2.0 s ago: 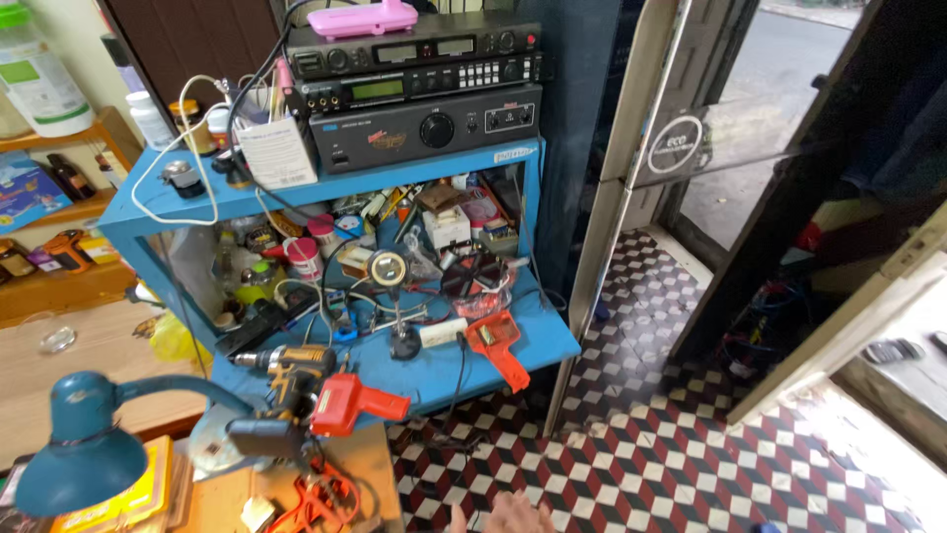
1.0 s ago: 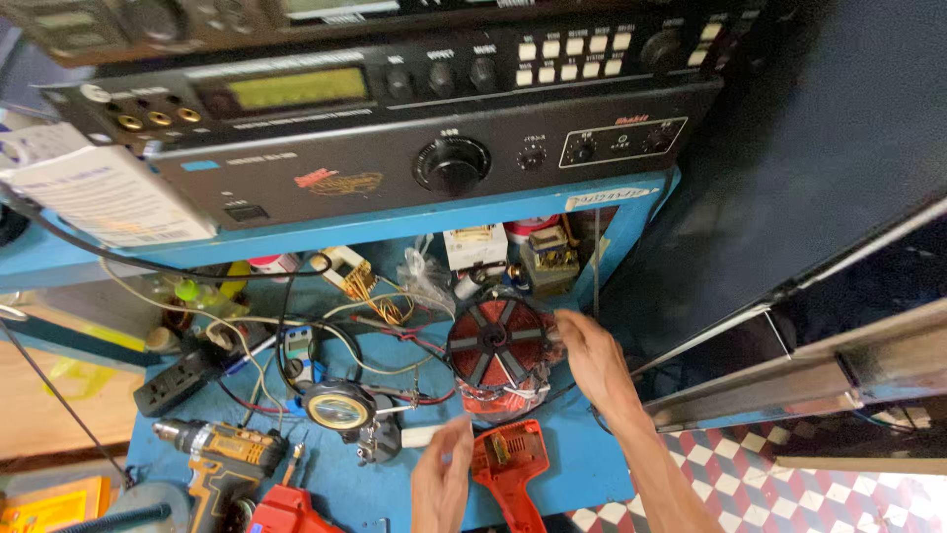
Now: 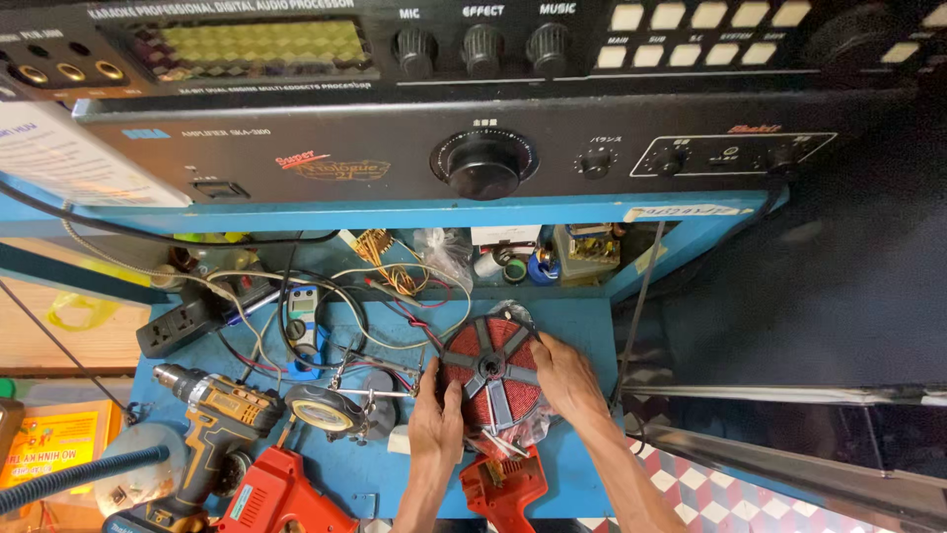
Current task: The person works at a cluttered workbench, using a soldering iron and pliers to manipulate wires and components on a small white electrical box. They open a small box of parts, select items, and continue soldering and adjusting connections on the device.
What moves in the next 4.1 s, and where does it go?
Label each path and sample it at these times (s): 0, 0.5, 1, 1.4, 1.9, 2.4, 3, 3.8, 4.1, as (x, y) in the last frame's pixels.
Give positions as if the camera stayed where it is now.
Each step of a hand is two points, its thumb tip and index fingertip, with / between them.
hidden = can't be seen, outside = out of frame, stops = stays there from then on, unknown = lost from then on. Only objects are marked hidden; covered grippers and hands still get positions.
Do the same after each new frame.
round copper induction coil with black frame: (490, 367) (477, 370) (477, 379) (477, 367) (491, 348) (490, 382) (490, 382) (473, 379) (474, 380)
small clear plastic bag: (447, 258) (447, 258) (427, 240) (407, 228) (422, 216) hidden hidden hidden hidden
left hand: (452, 381)/(430, 357) (441, 395)/(414, 367) (449, 416)/(416, 384) (454, 406)/(412, 367) (427, 401)/(390, 367) (446, 453)/(419, 406) (453, 453)/(424, 409) (463, 440)/(446, 392) (465, 430)/(449, 386)
right hand: (535, 340)/(536, 331) (521, 316)/(529, 298) (416, 249)/(447, 228) (412, 207)/(428, 213) (417, 202)/(426, 200) (559, 308)/(554, 299) (524, 280)/(515, 259) (549, 307)/(552, 296) (530, 306)/(531, 297)

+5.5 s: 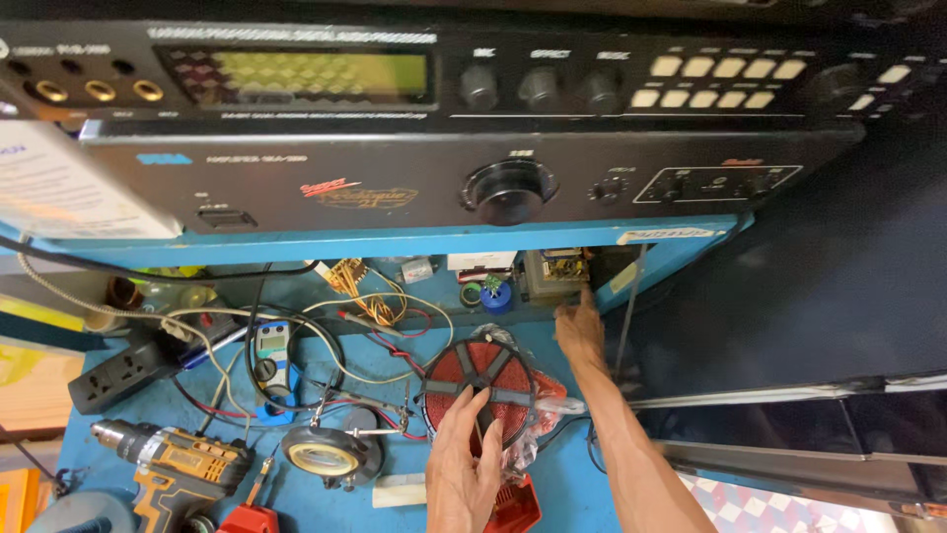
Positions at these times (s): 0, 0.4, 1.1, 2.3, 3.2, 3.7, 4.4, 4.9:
round copper induction coil with black frame: (478, 388) (491, 392) (475, 405) (442, 387) stops
left hand: (495, 426)/(480, 393) (481, 435)/(471, 401) (477, 498)/(481, 467) outside/(505, 506) (564, 380)/(557, 342) (514, 298)/(519, 302) (527, 312)/(512, 305) (522, 284)/(530, 298)
right hand: (563, 310)/(585, 284) (569, 348)/(573, 329) (535, 498)/(541, 467) outside/(563, 499) (568, 473)/(573, 442) (553, 447)/(560, 416) stops

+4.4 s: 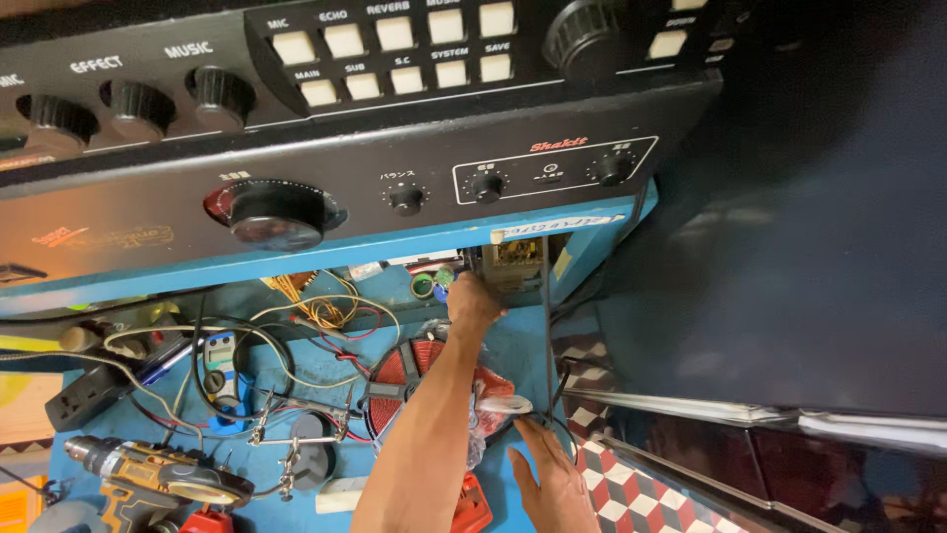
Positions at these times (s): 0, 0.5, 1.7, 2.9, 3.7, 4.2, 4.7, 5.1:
small square beige mica sheet: hidden hidden (345, 529) outside outside outside outside outside
left hand: (500, 306)/(483, 299) (491, 276)/(499, 291) outside outside outside outside outside outside
right hand: (514, 452)/(524, 419) (515, 453)/(525, 419) outside outside outside outside outside outside

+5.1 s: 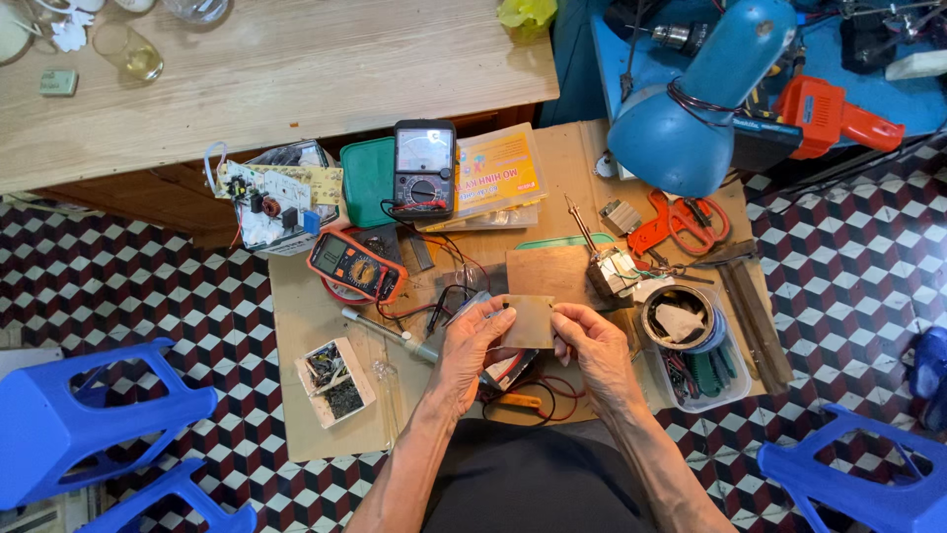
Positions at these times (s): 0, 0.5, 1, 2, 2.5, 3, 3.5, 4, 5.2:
small square beige mica sheet: (527, 321) (536, 318) (534, 336) (530, 350) (526, 327) (539, 336) (533, 334) (528, 334) (543, 278)
left hand: (506, 315)/(511, 305) (514, 318)/(518, 312) (509, 321)/(514, 323) (520, 366)/(525, 362) (528, 347)/(531, 343) (541, 342)/(546, 330) (533, 335)/(540, 326) (531, 334)/(537, 324) (425, 328)/(495, 294)
right hand: (560, 319)/(550, 313) (564, 330)/(553, 322) (559, 343)/(547, 336) (555, 347)/(536, 336) (551, 348)/(540, 356) (579, 348)/(565, 348) (581, 343)/(564, 341) (572, 342)/(559, 341) (522, 311)/(520, 273)

